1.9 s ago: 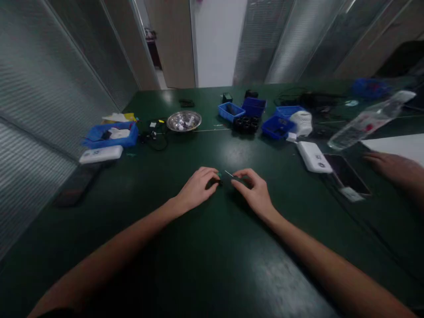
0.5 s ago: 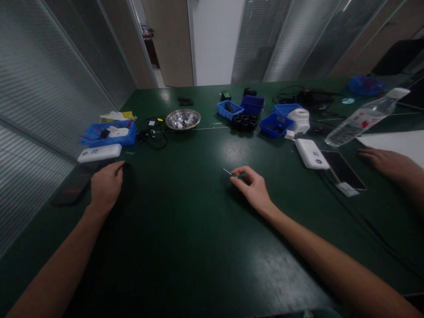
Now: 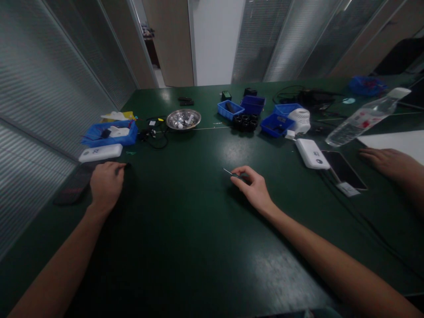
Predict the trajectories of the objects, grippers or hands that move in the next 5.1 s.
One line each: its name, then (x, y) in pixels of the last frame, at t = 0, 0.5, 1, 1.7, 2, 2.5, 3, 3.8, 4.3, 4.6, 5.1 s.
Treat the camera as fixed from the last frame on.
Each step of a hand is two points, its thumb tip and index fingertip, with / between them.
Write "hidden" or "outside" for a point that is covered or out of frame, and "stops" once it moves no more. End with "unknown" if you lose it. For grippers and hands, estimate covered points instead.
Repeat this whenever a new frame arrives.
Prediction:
small black-handled screwdriver: (235, 175) (228, 181) (228, 191) (227, 192) (226, 195) (227, 188) (239, 175) stops
small black plastic component: (127, 166) (187, 180) (208, 190) (208, 191) (209, 194) (211, 193) (220, 190) (104, 168) (108, 167) stops
left hand: (125, 168)/(125, 165) (185, 183)/(189, 178) (209, 193)/(214, 189) (209, 193)/(215, 191) (210, 196)/(217, 193) (211, 197)/(220, 188) (224, 196)/(228, 192) (111, 169)/(107, 165) stops
right hand: (234, 178)/(233, 175) (226, 184)/(225, 180) (226, 194)/(224, 193) (226, 195)/(224, 193) (222, 198)/(220, 196) (225, 189)/(223, 187) (235, 175)/(235, 175) (235, 176)/(233, 176) stops

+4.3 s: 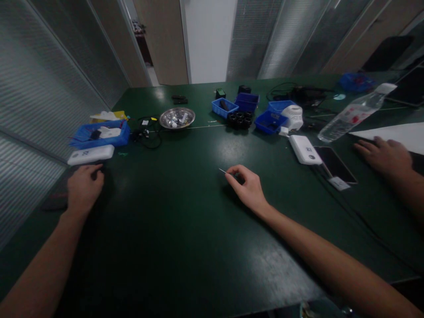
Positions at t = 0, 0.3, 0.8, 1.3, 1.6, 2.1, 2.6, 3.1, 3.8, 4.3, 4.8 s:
small black-handled screwdriver: (231, 175) (231, 175) (231, 175) (231, 175) (231, 175) (231, 175) (230, 175) (224, 184) (222, 187) (217, 189) (227, 177)
small black plastic component: (99, 170) (101, 168) (99, 169) (99, 169) (100, 169) (100, 170) (122, 166) (204, 183) (201, 184) (201, 187) (209, 185)
left hand: (103, 171)/(101, 166) (100, 170)/(102, 165) (102, 169)/(101, 165) (102, 170)/(101, 166) (103, 170)/(102, 166) (102, 171)/(102, 167) (118, 171)/(124, 165) (206, 187)/(213, 173) (204, 187)/(210, 176) (207, 191)/(215, 181) (203, 187)/(210, 167)
right hand: (228, 175)/(227, 175) (228, 175)/(226, 175) (228, 176)/(226, 176) (228, 176)/(226, 177) (228, 176)/(226, 176) (228, 176)/(226, 176) (227, 176)/(225, 176) (222, 187)/(221, 186) (220, 190)/(218, 188) (216, 192)/(211, 189) (225, 177)/(222, 177)

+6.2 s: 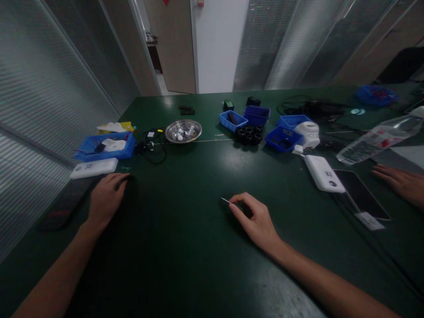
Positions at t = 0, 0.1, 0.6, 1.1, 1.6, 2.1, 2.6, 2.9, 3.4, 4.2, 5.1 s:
left hand: (127, 182)/(130, 175) (126, 181)/(128, 173) (124, 180)/(129, 175) (124, 179)/(122, 168) (124, 179)/(125, 172) (123, 181)/(129, 175) (124, 181)/(130, 174) (127, 182)/(131, 175) (127, 181)/(131, 176) (126, 180)/(126, 175) (115, 184)/(119, 172)

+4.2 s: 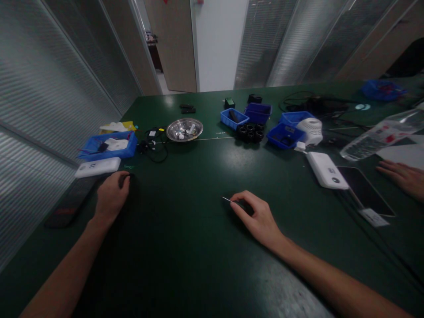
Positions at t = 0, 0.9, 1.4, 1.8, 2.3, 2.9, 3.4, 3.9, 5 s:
left hand: (129, 178)/(129, 174) (118, 183)/(122, 170) (116, 179)/(118, 177) (121, 175)/(119, 171) (116, 173)/(114, 173) (124, 175)/(118, 171) (129, 174)/(126, 170) (128, 174)/(126, 171) (123, 173)/(117, 168)

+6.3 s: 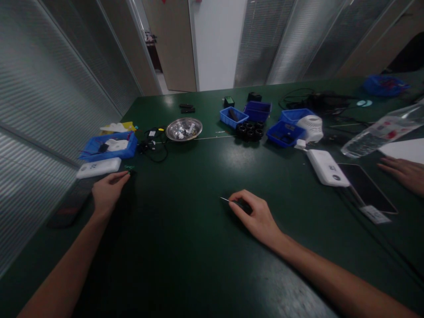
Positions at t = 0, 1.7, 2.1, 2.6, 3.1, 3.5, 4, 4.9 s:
small black plastic component: (130, 173) hidden (143, 181) (144, 177) (160, 174) (147, 175) (123, 173) (118, 174)

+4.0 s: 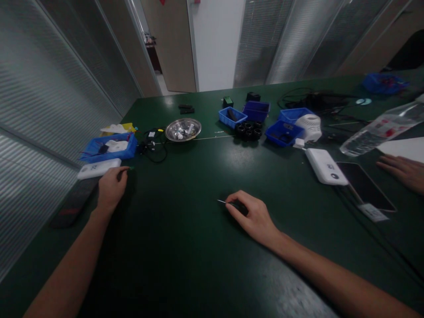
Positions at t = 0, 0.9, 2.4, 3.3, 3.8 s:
small black plastic component: (123, 174) (118, 175) (109, 177) hidden hidden
left hand: (127, 173)/(129, 169) (121, 173)/(123, 169) (117, 174)/(114, 170) (117, 175)/(114, 173) (142, 179)/(140, 177)

